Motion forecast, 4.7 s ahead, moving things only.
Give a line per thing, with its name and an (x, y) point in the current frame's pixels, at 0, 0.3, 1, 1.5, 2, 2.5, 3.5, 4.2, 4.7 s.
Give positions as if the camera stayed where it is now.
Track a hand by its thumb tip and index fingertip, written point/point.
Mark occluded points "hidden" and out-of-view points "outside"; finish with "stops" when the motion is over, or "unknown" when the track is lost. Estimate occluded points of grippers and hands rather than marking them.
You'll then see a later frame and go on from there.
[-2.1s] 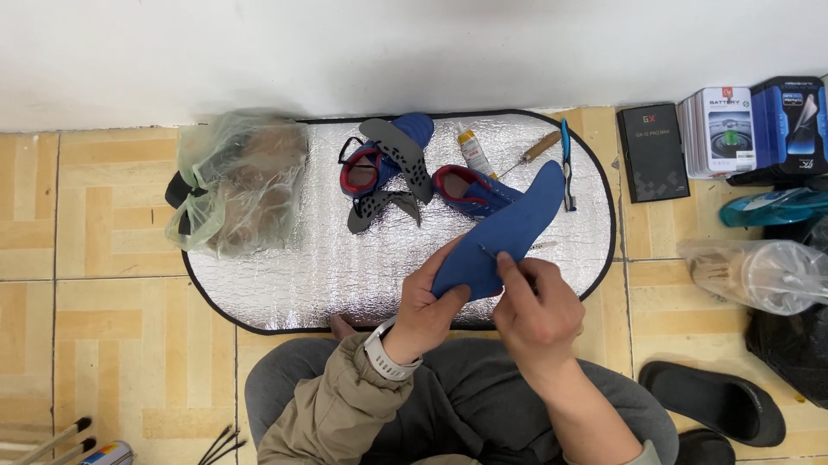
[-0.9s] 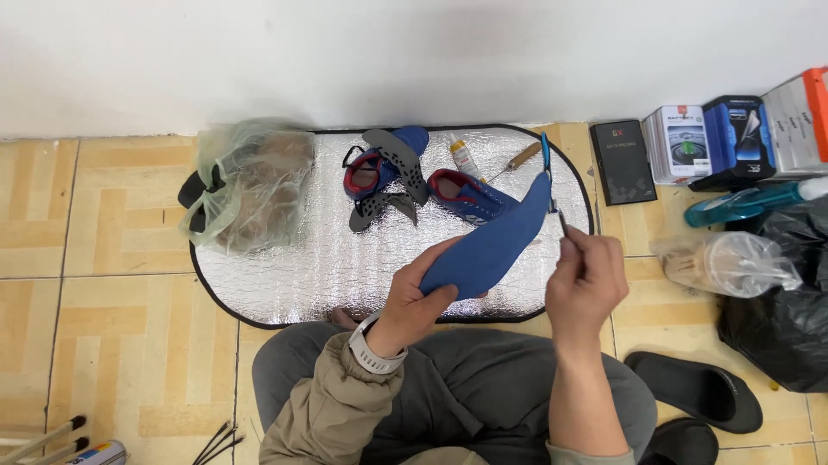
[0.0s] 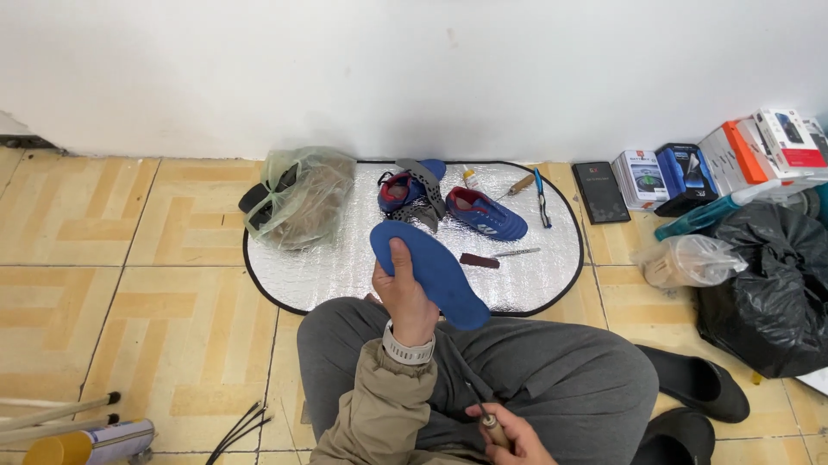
blue insole: (432, 271) (447, 276) (444, 256) (412, 201) (403, 208) (405, 221) (414, 229) stops
metal rod tool with pale wooden handle: (488, 418) (530, 371) (488, 282) (443, 219) (437, 226) (442, 226) (442, 229) (443, 233) (438, 249)
left hand: (394, 248)/(410, 253) (383, 250)/(442, 229) (376, 224)/(443, 182) (364, 168)/(418, 139) (358, 180)/(405, 151) (373, 187)/(422, 172) (390, 197)/(436, 186) (398, 201)/(444, 193) (389, 201)/(434, 190)
right hand: (490, 451)/(469, 412) (537, 383)/(519, 352) (498, 304)/(500, 272) (448, 230)/(451, 222) (442, 239)/(443, 222) (447, 234)/(448, 224) (448, 237)/(449, 226) (449, 243)/(451, 230) (443, 258)/(445, 247)

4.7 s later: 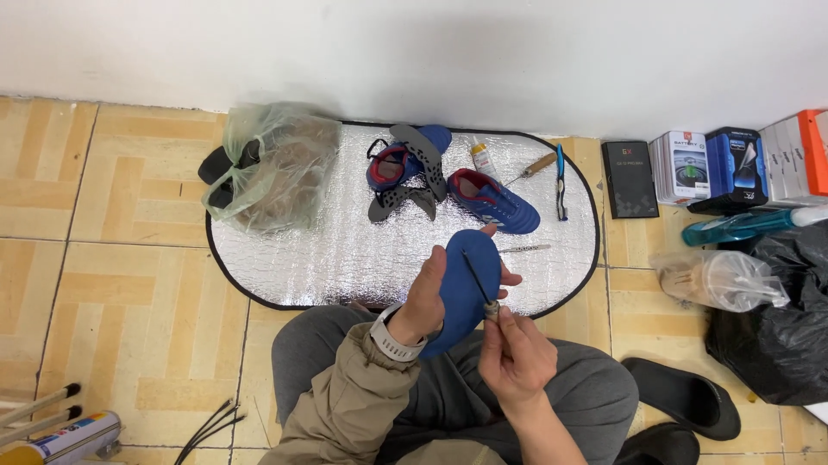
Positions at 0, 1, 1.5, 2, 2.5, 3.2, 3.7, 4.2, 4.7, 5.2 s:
blue insole: (463, 289) (467, 272) (462, 269) (469, 267) (465, 270) stops
metal rod tool with pale wooden handle: (490, 307) (458, 313) (452, 321) (464, 294) (456, 313) (459, 304) (461, 297) (465, 289) (472, 293) (472, 282)
left hand: (434, 247)/(490, 224) (420, 248)/(472, 208) (408, 246)/(460, 202) (426, 252)/(472, 209) (422, 250)/(468, 208) (416, 245)/(468, 208) (404, 243)/(472, 207) (407, 245)/(468, 212) (415, 242)/(471, 209) (420, 240)/(467, 212)
right hand: (495, 318)/(501, 309) (459, 327)/(467, 314) (450, 337)/(460, 322) (466, 307)/(475, 293) (459, 328)/(468, 313) (462, 315)/(465, 308) (460, 311)/(469, 300) (459, 302)/(466, 293) (465, 304)/(473, 290) (473, 293)/(478, 286)

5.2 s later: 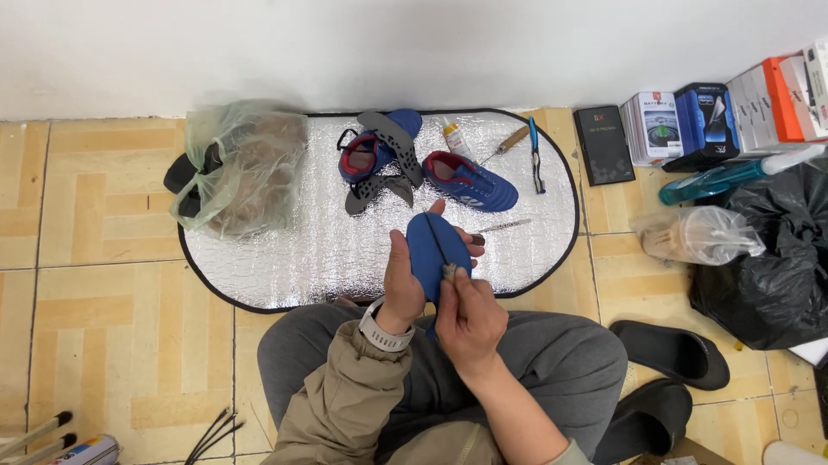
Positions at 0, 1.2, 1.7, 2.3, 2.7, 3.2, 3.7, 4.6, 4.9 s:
blue insole: (437, 258) (441, 273) (432, 269) (427, 277) (427, 287) (435, 277) (437, 283) (438, 261) (441, 266)
metal rod tool with pale wooden handle: (449, 270) (459, 272) (458, 296) (479, 278) (497, 270) (515, 272) (509, 271) (459, 270) (464, 271)
left hand: (391, 233)/(439, 200) (393, 240)/(456, 209) (383, 230)/(443, 202) (382, 225)/(453, 214) (375, 226)/(462, 237) (443, 258)/(440, 234) (443, 264)/(447, 243) (423, 248)/(427, 216) (431, 253)/(437, 225)
right hand: (451, 281)/(455, 273) (452, 284)/(461, 273) (459, 303)/(467, 297) (479, 290)/(485, 277) (499, 279)/(503, 265) (517, 283)/(523, 269) (512, 281)/(515, 267) (462, 291)/(471, 268) (468, 291)/(475, 268)

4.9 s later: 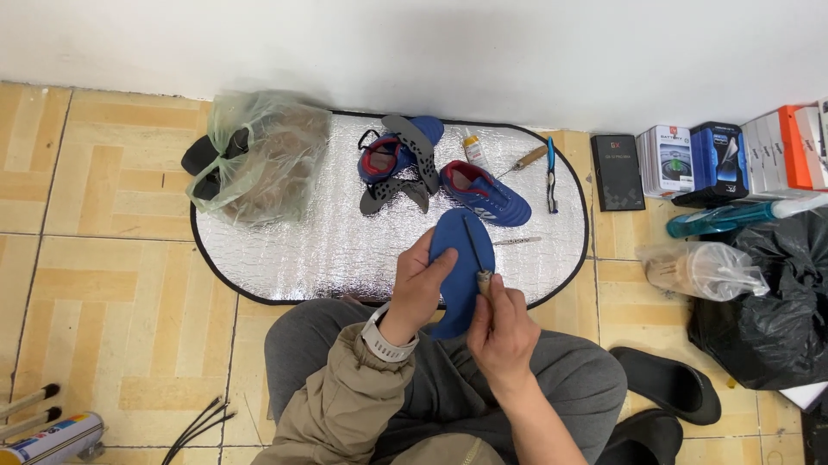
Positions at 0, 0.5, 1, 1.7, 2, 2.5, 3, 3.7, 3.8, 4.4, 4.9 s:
blue insole: (462, 270) (450, 263) (463, 276) (466, 280) (466, 283) (462, 277) (466, 277) (472, 258) (470, 253) (472, 251) (479, 250)
metal rod tool with pale wooden handle: (484, 276) (483, 284) (486, 280) (484, 275) (482, 278) (477, 291) (476, 276) (475, 275) (469, 291) (472, 281) (484, 270)
left hand: (453, 256)/(460, 229) (432, 243)/(436, 217) (455, 256)/(464, 231) (463, 262)/(479, 246) (465, 264)/(482, 250) (454, 256)/(468, 234) (457, 261)/(473, 239) (454, 264)/(465, 224) (447, 258)/(457, 220) (448, 255)/(452, 211) (457, 259)/(465, 221)
right hand: (486, 297)/(496, 275) (483, 302)/(491, 280) (486, 296)/(493, 275) (489, 295)/(497, 272) (486, 298)/(493, 275) (479, 311)/(489, 289) (479, 299)/(490, 276) (477, 297)/(489, 275) (470, 312)/(480, 290) (464, 301)/(476, 281) (475, 287)/(490, 266)

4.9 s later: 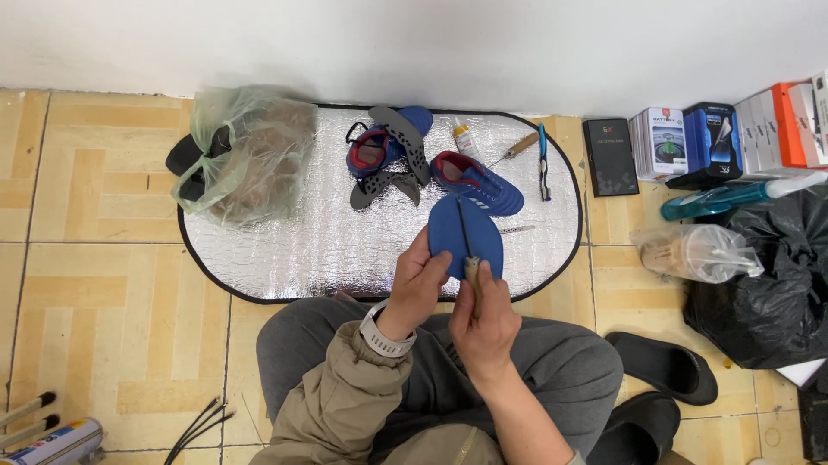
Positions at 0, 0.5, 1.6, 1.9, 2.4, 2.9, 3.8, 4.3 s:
blue insole: (466, 244) (465, 243) (455, 239) (454, 237) (466, 242) (470, 251) (459, 277) (455, 284)
metal rod tool with pale wooden handle: (471, 264) (539, 251) (573, 260) (578, 267) (557, 267) (472, 299) (479, 240) (449, 215)
left hand: (444, 254)/(451, 215) (441, 254)/(443, 215) (433, 251)/(437, 216) (433, 247)/(433, 209) (447, 257)/(453, 216) (450, 275)/(464, 223) (435, 255)/(450, 223) (447, 259)/(454, 219)
right hand: (462, 282)/(476, 259) (467, 290)/(482, 269) (462, 298)/(479, 275) (461, 303)/(476, 280) (466, 291)/(482, 270) (464, 309)/(476, 288) (536, 260)/(534, 239) (530, 255)/(524, 240)

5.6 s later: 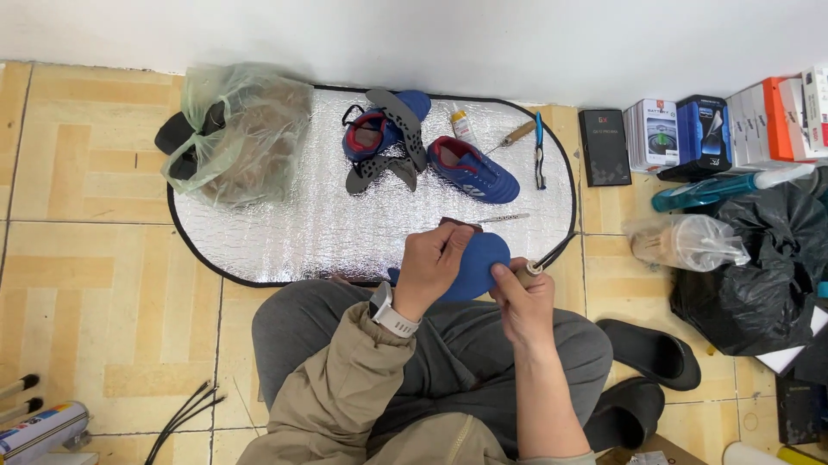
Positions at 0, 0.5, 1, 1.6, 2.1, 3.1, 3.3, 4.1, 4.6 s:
blue insole: (466, 269) (483, 295) (465, 240) (436, 212) (433, 210) (427, 234) (429, 238) (462, 264) (476, 277)
metal rod tool with pale wooden handle: (536, 269) (549, 237) (485, 231) (463, 230) stops
blue and white toothbrush: (540, 150) (540, 150) (540, 150) (540, 150) (553, 151) (506, 313) (492, 338) (528, 296) (514, 272)
left hand: (468, 220)/(471, 245) (510, 281)/(510, 276) (487, 242)/(480, 231) (437, 180)/(460, 218) (410, 173)/(461, 217) (428, 204)/(453, 238) (432, 209)/(455, 239) (428, 217)/(492, 232) (444, 236)/(494, 301)
right hand: (494, 266)/(497, 279) (519, 244)/(521, 266) (481, 247)/(482, 234) (472, 230)/(482, 212) (556, 182)/(565, 182) (517, 275)/(497, 262) (492, 290)/(472, 285) (527, 307)/(529, 293) (518, 278)/(518, 279)

